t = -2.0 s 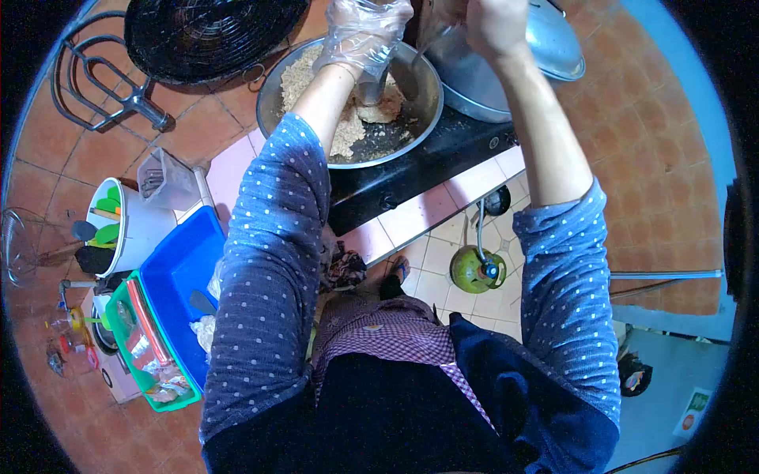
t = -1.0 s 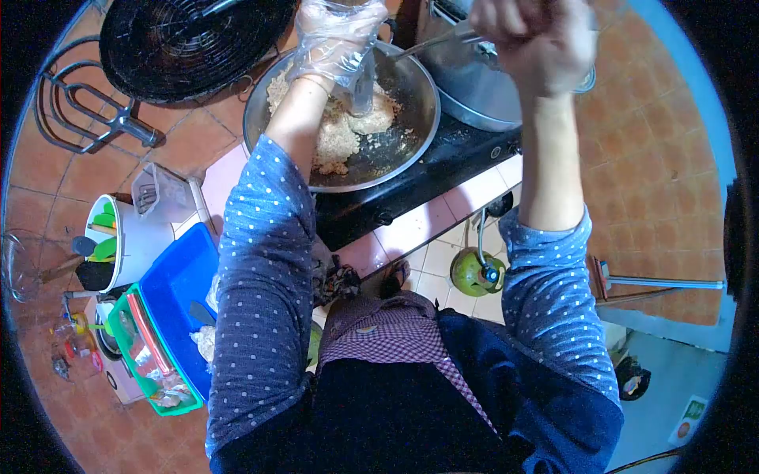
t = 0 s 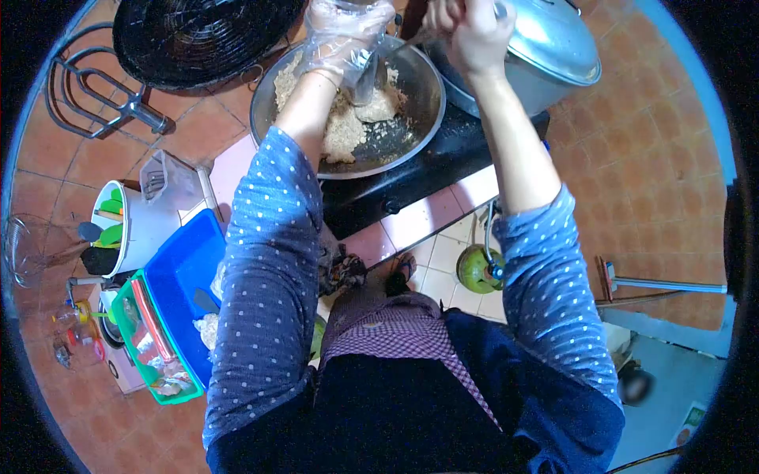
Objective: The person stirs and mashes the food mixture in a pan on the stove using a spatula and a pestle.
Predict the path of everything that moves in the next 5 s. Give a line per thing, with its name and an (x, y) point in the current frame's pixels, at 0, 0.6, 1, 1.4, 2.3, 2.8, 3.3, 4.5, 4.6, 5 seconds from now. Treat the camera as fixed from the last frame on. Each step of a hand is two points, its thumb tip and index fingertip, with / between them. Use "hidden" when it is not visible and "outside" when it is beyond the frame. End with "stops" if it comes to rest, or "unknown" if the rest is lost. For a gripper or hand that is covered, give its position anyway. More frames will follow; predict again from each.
wooden pestle: (359, 50) (353, 54) (349, 51) (351, 55) (352, 47) (355, 40) (353, 35) (263, 75) (257, 88) (255, 103)
long metal spatula: (406, 44) (399, 20) (388, 39) (410, 41) (447, 56) (432, 61) (410, 64) (400, 65) (397, 54) (370, 52)
crumbly beige food mixture: (346, 116) (341, 120) (339, 122) (338, 122) (332, 121) (328, 121) (327, 121) (321, 129) (317, 132) (312, 124)
left hand: outside outside outside outside outside outside outside (282, 13)/(237, 7) (272, 32)/(228, 26) (270, 56)/(221, 54)
right hand: outside/(465, 7) outside outside outside outside/(604, 30) outside/(538, 23) outside/(515, 19) outside outside outside

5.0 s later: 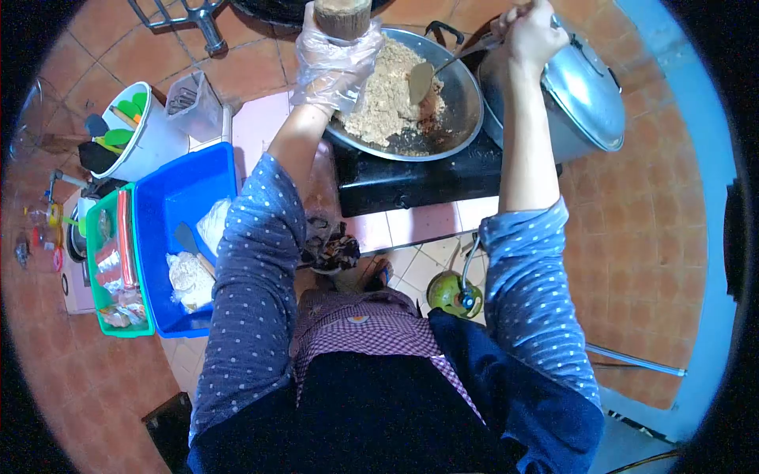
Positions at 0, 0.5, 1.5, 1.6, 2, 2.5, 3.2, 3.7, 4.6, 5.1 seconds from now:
wooden pestle: (343, 53) (334, 51) (332, 52) (334, 54) (322, 52) (304, 36) (319, 16) (338, 19) (346, 29) (327, 28)
long metal spatula: (459, 56) (468, 59) (469, 88) (482, 75) (472, 82) (482, 86) (472, 127) (474, 117) (446, 119) (462, 111)
crumbly beige food mixture: (384, 92) (384, 88) (385, 89) (386, 89) (381, 89) (366, 90) (362, 85) (364, 86) (377, 87) (357, 86)
left hand: (377, 20)/outside (360, 13)/outside (358, 23)/(333, 21) (362, 23)/(338, 23) (340, 18)/(320, 21) outside outside outside outside outside
right hand: outside/(523, 6) (557, 5)/(543, 24) (575, 73)/(550, 107) (600, 70)/(571, 104) (541, 67)/(515, 89) (541, 83)/(525, 86) (546, 131)/(545, 139) (538, 97)/(537, 100) (472, 138)/(475, 124) (529, 129)/(518, 110)

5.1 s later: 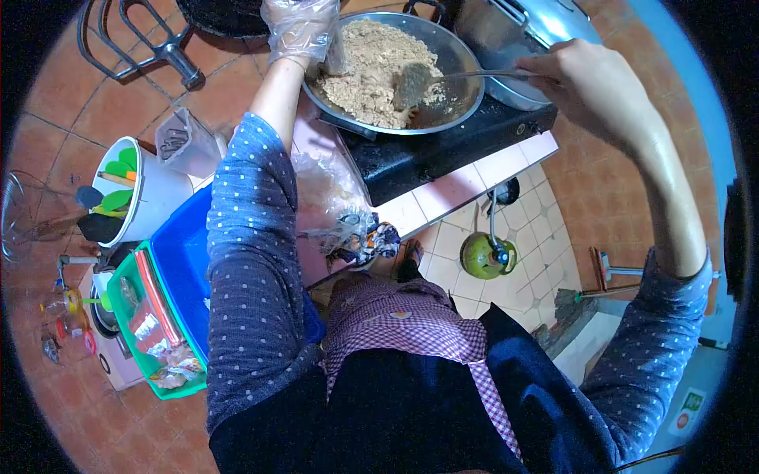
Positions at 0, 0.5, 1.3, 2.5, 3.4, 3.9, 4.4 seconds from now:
wooden pestle: (315, 24) (310, 17) (318, 13) (312, 14) (312, 103) (324, 110) (350, 129)
long metal spatula: (480, 73) (466, 91) (476, 78) (457, 50) outside outside outside
crumbly beige food mixture: (372, 71) (373, 68) (391, 66) (377, 65) (372, 60) (369, 67) (368, 68)
left hand: outside outside outside outside (337, 79)/(288, 73) (359, 88)/(332, 71) (385, 106)/(358, 90)
right hand: (545, 77)/(529, 62) (499, 85)/(508, 86) (546, 83)/(547, 88) (506, 69)/(488, 55) outside outside outside

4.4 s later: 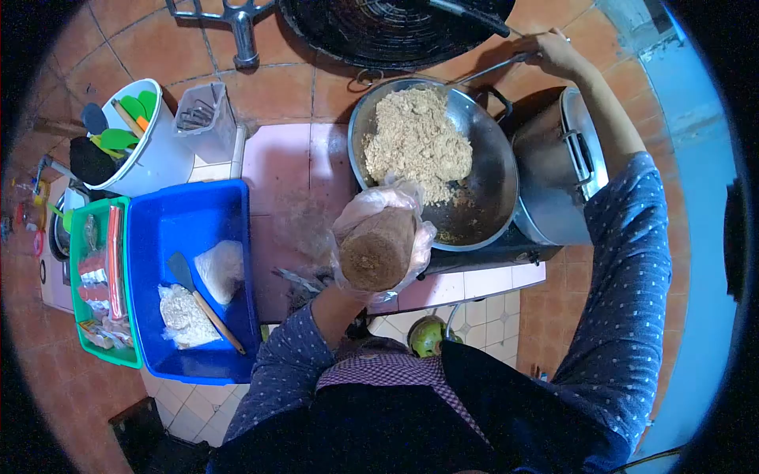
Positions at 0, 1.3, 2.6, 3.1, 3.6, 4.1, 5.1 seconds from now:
wooden pestle: (382, 237) (396, 251) (399, 255) (389, 245) (349, 248) (424, 102) (486, 118)
long metal spatula: (486, 70) (534, 108) (464, 73) (480, 126) (559, 162) (528, 205) (574, 227)
crumbly beige food mixture: (416, 142) (420, 155) (413, 152) (418, 165) (437, 176) (441, 201) (472, 224)
left hand: (425, 229)/(410, 202) (438, 245)/(408, 210) (441, 257)/(410, 226) (430, 245)/(410, 209) (416, 254)/(385, 191) (466, 93)/(431, 58) (539, 89)/(520, 46)
right hand: (529, 61)/(516, 50) (597, 116)/(577, 95) (518, 59)/(497, 47) (550, 120)/(524, 101) (616, 184)/(604, 157) (583, 227)/(571, 208) (683, 236)/(645, 240)

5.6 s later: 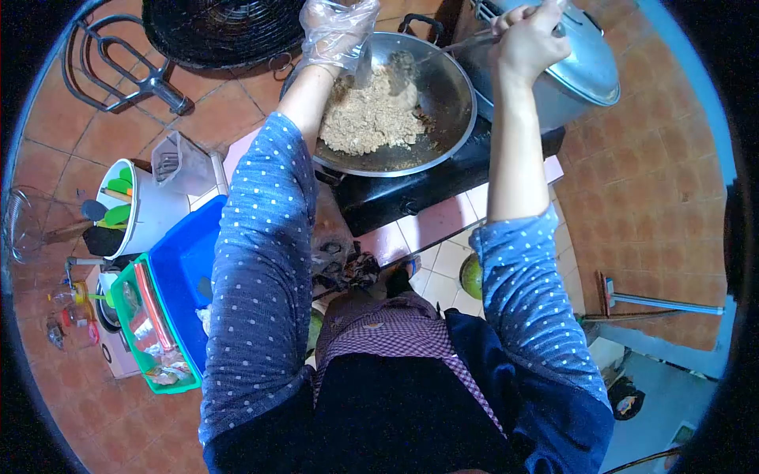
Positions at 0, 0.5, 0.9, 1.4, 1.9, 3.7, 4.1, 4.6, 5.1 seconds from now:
wooden pestle: (350, 33) (342, 39) (341, 41) (335, 42) (336, 47) (335, 46) (337, 43) (341, 41) (330, 43)
long metal spatula: (451, 47) (433, 45) (422, 49) (425, 45) (418, 49) (467, 21) (451, 49) (441, 56) (439, 86)
left hand: outside outside outside (348, 0)/outside (344, 9)/(320, 1) (348, 9)/(327, 2) (353, 3)/outside outside outside
right hand: outside/(548, 18) outside/(519, 13) outside/(486, 9) outside/(493, 1) outside/(481, 20) outside/(580, 23) (552, 6)/(528, 27) (538, 33)/(515, 73) (565, 94)/(524, 134)

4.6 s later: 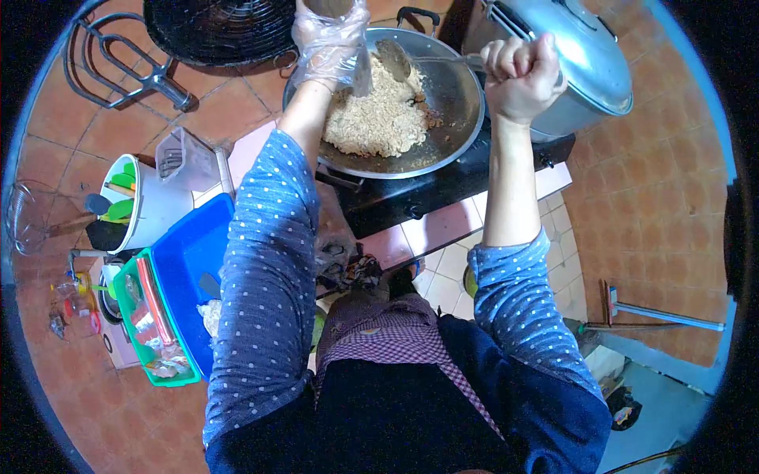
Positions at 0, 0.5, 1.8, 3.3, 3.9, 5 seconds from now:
wooden pestle: (345, 40) (334, 42) (341, 41) (341, 41) (329, 42) (295, 46)
long metal spatula: (448, 59) (445, 92) (424, 44) (407, 8) (412, 21) (472, 90)
crumbly beige food mixture: (375, 111) (370, 118) (369, 109) (357, 114) (357, 110) (350, 106)
left hand: outside outside outside (363, 0)/outside (341, 6)/outside outside
right hand: (552, 38)/(527, 80) (579, 108)/(533, 147) outside/(496, 31) unknown

